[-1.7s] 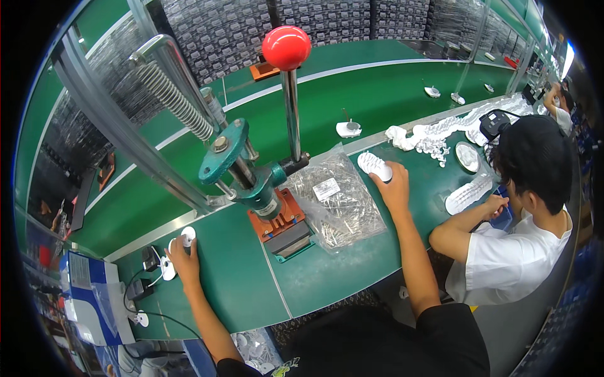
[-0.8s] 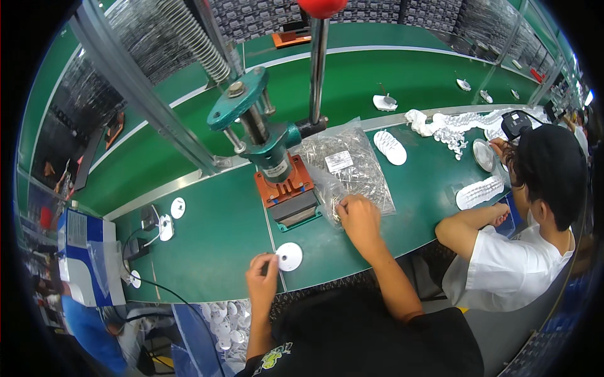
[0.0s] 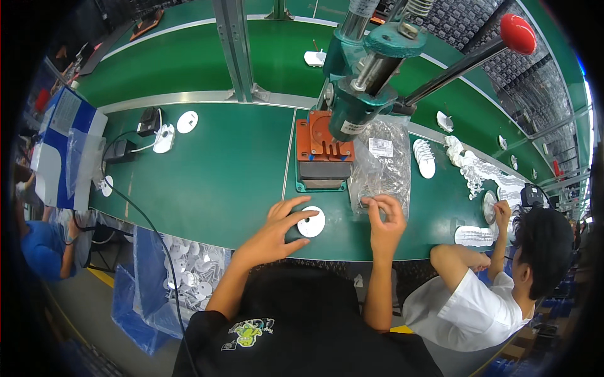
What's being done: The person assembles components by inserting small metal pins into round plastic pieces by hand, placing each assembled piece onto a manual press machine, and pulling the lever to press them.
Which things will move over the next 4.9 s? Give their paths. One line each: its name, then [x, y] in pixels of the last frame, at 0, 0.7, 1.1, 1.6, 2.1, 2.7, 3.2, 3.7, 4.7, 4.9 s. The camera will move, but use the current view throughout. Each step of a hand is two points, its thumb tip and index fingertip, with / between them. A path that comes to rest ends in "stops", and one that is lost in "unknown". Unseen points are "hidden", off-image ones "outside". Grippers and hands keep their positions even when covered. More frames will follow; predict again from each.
round white plastic disc: [311, 221] [310, 221] [309, 219] [295, 215] [327, 136] [322, 131] [332, 130] stops
press lever with red ball knob: [472, 61] [472, 61] [472, 61] [472, 61] [472, 61] [472, 61] [443, 158] [466, 59] [474, 58] [474, 58]
small metal pin: [367, 201] [314, 221] [306, 225] hidden hidden hidden hidden hidden hidden hidden
left hand: [306, 243]/[316, 214] [314, 237]/[316, 208] [312, 236]/[315, 214] [301, 226]/[300, 211] [333, 163]/[339, 148] [323, 178]/[333, 147] [308, 169]/[299, 141] [331, 152]/[329, 112] [326, 154]/[328, 133] [325, 155]/[325, 133]
right hand: [369, 204]/[370, 200] [317, 223]/[321, 217] [309, 229]/[314, 224] [336, 222]/[334, 217] [323, 223]/[322, 218] [425, 143]/[452, 120] [486, 222]/[455, 213] [443, 130]/[492, 88] [347, 204]/[345, 199] [342, 206]/[340, 201]

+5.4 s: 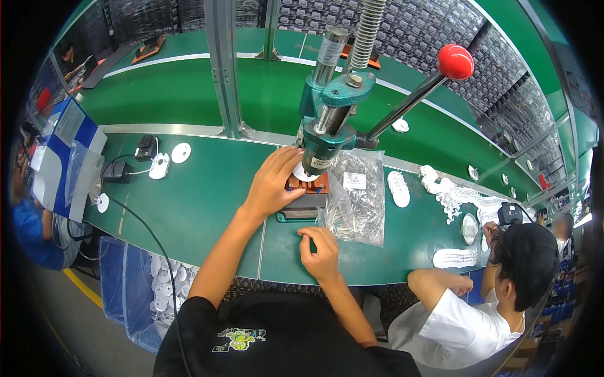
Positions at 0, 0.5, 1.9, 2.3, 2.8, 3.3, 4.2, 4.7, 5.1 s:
round white plastic disc: [305, 170] [306, 172] [412, 199] [400, 203] stops
round white plastic disc: [181, 153] [181, 153] [175, 153] [189, 156] [197, 161] [201, 170] [297, 256] stops
left hand: [300, 187]/[302, 154] [303, 188]/[305, 156] [191, 164]/[181, 147] [192, 166]/[190, 153] [200, 169]/[197, 153] [194, 161]/[194, 168] [300, 244]/[300, 241] stops
right hand: [306, 236]/[304, 232] [305, 235]/[303, 232] [405, 202]/[421, 196] [393, 204]/[406, 196] [393, 205]/[401, 200] [328, 232]/[332, 229] [323, 259]/[320, 256] [319, 256]/[317, 251] [316, 259]/[315, 251]

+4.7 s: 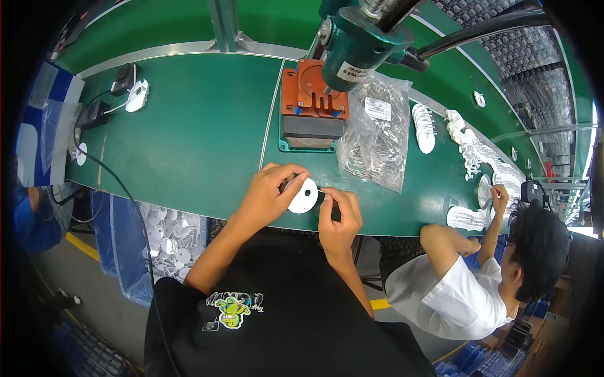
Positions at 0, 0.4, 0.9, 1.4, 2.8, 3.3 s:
round white plastic disc: [302, 194] [301, 194] [267, 174] [267, 142] [319, 92] [320, 88]
press lever with red ball knob: [495, 27] [495, 27] [495, 27] [495, 27] [473, 108] [488, 89]
left hand: [304, 179]/[304, 174] [304, 180]/[304, 174] [270, 158]/[270, 145] [278, 158]/[281, 140] [315, 117]/[324, 76] [314, 107]/[315, 65]
right hand: [327, 196]/[325, 189] [324, 199]/[323, 189] [301, 202]/[313, 179] [305, 200]/[303, 195] [537, 167]/[508, 149] [517, 135]/[547, 98]

